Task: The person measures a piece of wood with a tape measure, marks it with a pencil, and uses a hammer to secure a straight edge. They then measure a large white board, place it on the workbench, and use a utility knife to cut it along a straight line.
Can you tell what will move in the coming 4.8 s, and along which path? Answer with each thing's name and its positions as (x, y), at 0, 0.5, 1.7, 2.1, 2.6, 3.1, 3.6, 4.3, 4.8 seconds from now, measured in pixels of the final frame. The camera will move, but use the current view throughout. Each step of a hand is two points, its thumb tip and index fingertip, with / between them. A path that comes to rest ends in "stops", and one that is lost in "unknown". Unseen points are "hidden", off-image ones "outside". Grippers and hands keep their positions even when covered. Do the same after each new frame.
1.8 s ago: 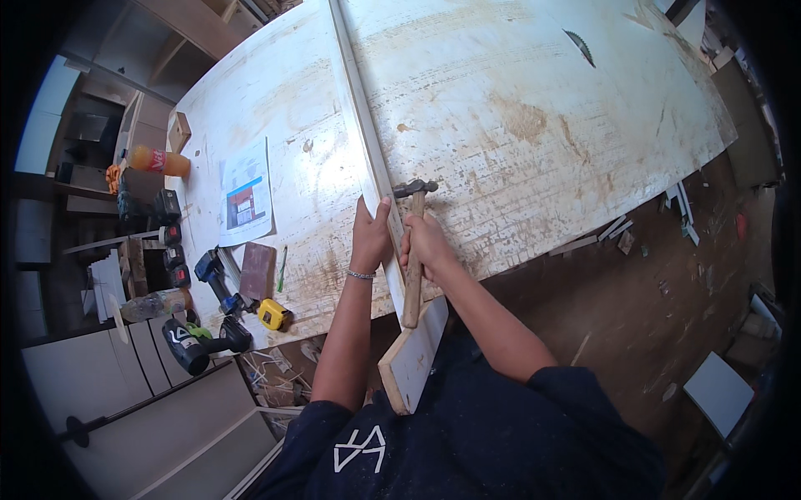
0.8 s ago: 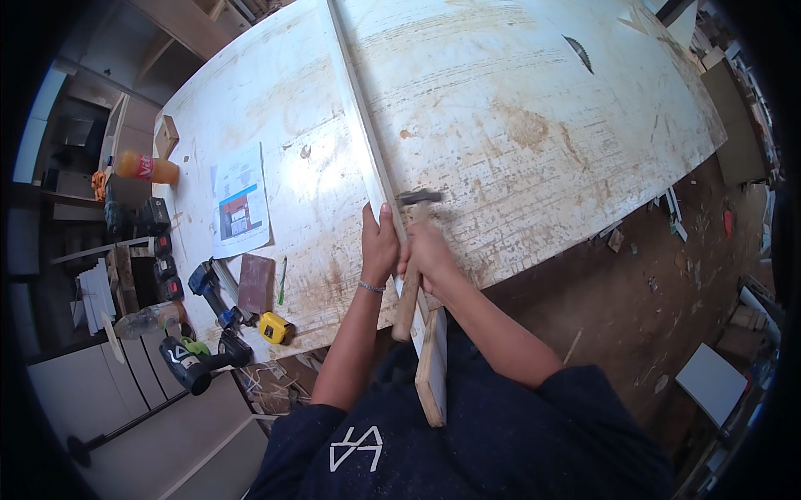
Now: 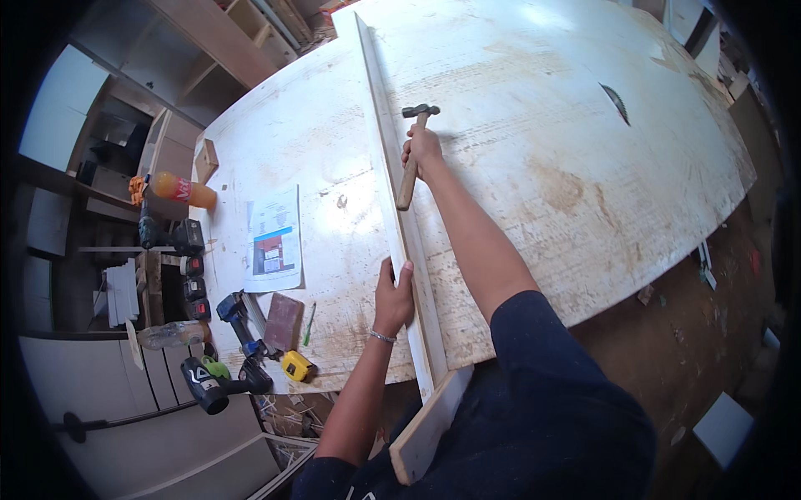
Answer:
wooden-handled hammer: (414, 147) (402, 144) (537, 245) (445, 245) (455, 238) stops
long wooden T-shaped straight edge: (392, 187) (390, 191) (479, 170) (479, 170) (479, 170) (479, 170) (479, 170) (479, 170) (456, 139)
yellow tape measure: (298, 366) (298, 366) (298, 366) (302, 375) (525, 300) (662, 150) (668, 177) (668, 167) (642, 117)
left hand: (409, 263)/(401, 257) (412, 267)/(401, 262) (419, 287)/(380, 281) (318, 368)/(296, 365) (495, 282)/(517, 276) (583, 161)/(577, 155) (646, 163)/(641, 166) (610, 174)/(616, 164) (474, 149)/(473, 143)
right hand: (412, 127)/(406, 136) (393, 122)/(390, 132) (548, 263)/(528, 230) (451, 287)/(428, 254) (522, 319)/(509, 276) (654, 162)/(650, 143) (666, 188)/(650, 168) (657, 184)/(654, 169) (636, 124)/(630, 110)

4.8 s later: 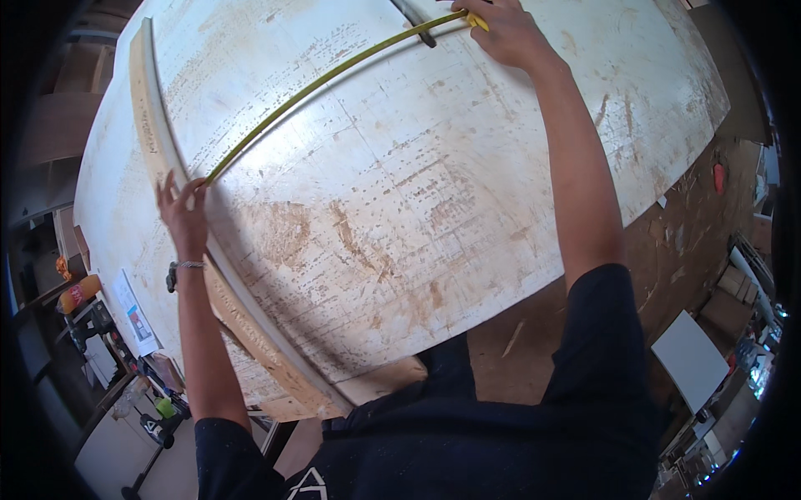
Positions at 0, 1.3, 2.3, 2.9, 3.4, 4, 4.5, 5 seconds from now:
long wooden T-shaped straight edge: (175, 194) (158, 220) (146, 222) (154, 226) (146, 240) (145, 234) stops
yellow tape measure: (476, 19) (476, 44) (477, 14) (447, 7) (474, 17) (417, 23) (416, 22) (424, 18)
left hand: (199, 188)/(197, 181) (171, 234)/(169, 228) (158, 246)/(157, 241) (173, 247)/(169, 238) (170, 271)/(151, 266) (171, 281)/(152, 280) stops
right hand: (480, 29)/(467, 7) (483, 13)/(480, 6) (464, 9)/(463, 7) (488, 17)/(483, 8) (464, 9)/(462, 4) stops

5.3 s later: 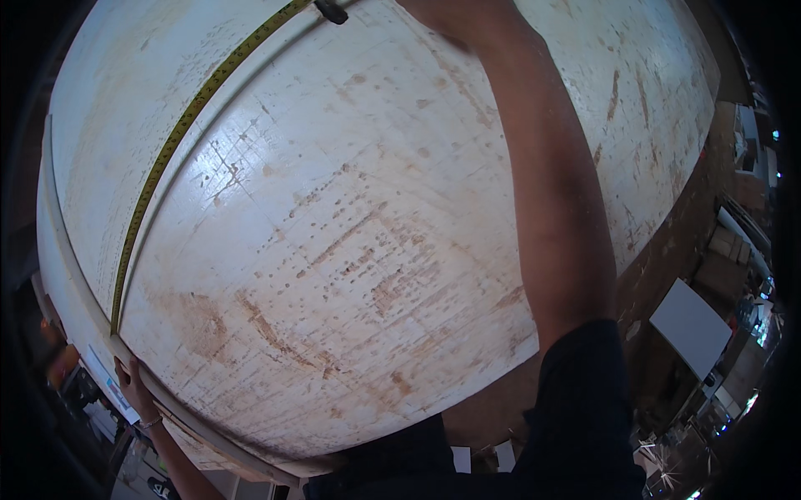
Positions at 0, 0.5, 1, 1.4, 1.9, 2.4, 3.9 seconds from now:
long wooden T-shaped straight edge: (93, 312) (94, 321) (96, 321) (98, 317) (100, 321) (105, 332) (101, 345)
yellow tape measure: (298, 6) (300, 1) outside outside outside outside (149, 419)
left hand: (133, 367)/(121, 364) (130, 364)/(116, 361) (131, 364)/(117, 361) (131, 364)/(116, 360) (132, 365)/(117, 361) (140, 361)/(127, 360) (143, 329)/(123, 334)
right hand: outside outside outside outside outside outside (142, 383)/(125, 357)

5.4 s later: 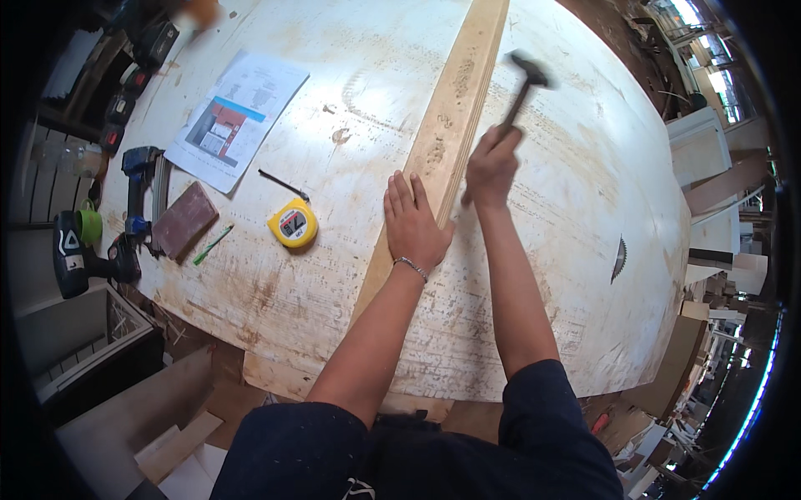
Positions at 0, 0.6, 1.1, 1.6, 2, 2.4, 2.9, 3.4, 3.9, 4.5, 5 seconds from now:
wooden-handled hammer: (507, 122) (493, 226) (440, 332) (422, 328) (429, 326) (325, 318) (332, 338) stops
long wooden T-shaped straight edge: (441, 150) (430, 189) (425, 205) (426, 208) (429, 201) (438, 173) stops
yellow tape measure: (293, 224) (293, 224) (293, 224) (293, 224) (293, 224) (293, 224) (292, 236) (560, 363) (624, 281) stops
left hand: (448, 219)/(411, 175) (437, 212)/(408, 173) (404, 217)/(408, 187) (404, 217)/(407, 184) (403, 217)/(407, 185) (222, 166)/(221, 144) (234, 298)/(232, 271) (502, 345)/(517, 331) (394, 150)/(400, 142) (380, 142)/(380, 130) (378, 143)/(377, 130)
right hand: (482, 129)/(493, 129) (472, 251)/(481, 233) (423, 363)/(429, 352) (415, 355)/(424, 351) (412, 354)/(423, 352) (338, 344)/(349, 313) (287, 271)/(293, 226) (548, 369)/(555, 346) (623, 288)/(629, 279) (633, 285)/(634, 283) (632, 287)/(633, 283)

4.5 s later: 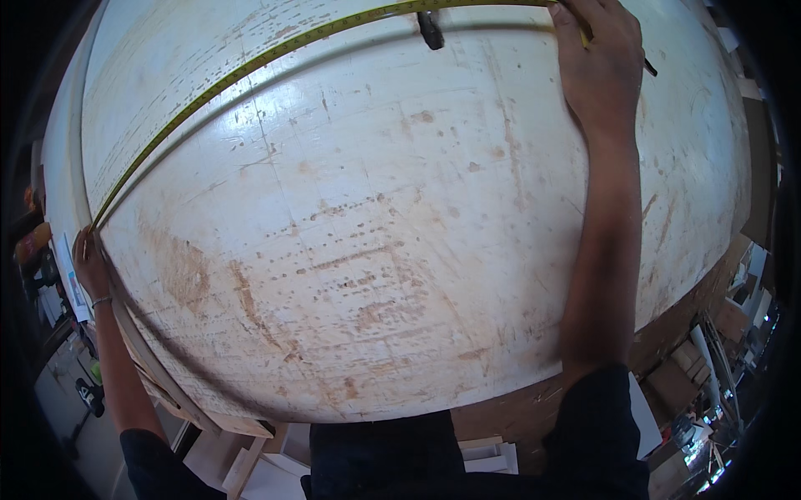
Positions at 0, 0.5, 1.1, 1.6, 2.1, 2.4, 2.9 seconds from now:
yellow tape measure: (578, 22) (581, 24) (580, 22) (476, 407) (151, 441) (126, 383) hidden
left hand: (88, 235)/(86, 225) (88, 236)/(87, 227) (90, 232)/(89, 222) (154, 350)/(145, 338) (215, 483)/(203, 468) outside outside
right hand: (566, 10)/(564, 0) (571, 16)/(567, 6) (568, 13)/(567, 2) (525, 277)/(546, 227) (157, 417)/(149, 406) (128, 352)/(121, 346) (165, 457)/(162, 455)

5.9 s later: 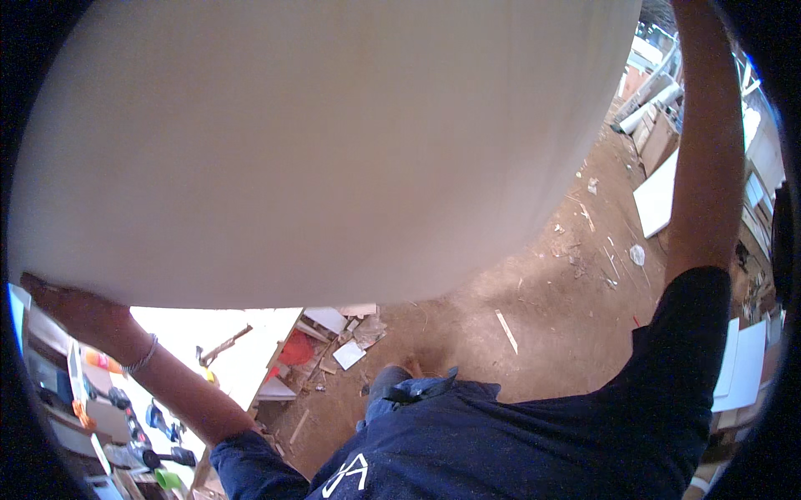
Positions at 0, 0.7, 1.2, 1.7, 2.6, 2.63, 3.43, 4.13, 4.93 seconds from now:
large white board: (325, 144) (380, 28) (366, 85) (408, 93) (426, 116) (425, 121) (399, 159) (410, 158) (383, 165)
left hand: (85, 250)/(32, 260) (298, 98)/(292, 85) (344, 129)/(342, 120) (366, 69)/(351, 74) (485, 207)/(465, 199) (490, 213)/(470, 212) (459, 179)/(456, 191) (473, 249)/(466, 264) (337, 354)/(334, 353)

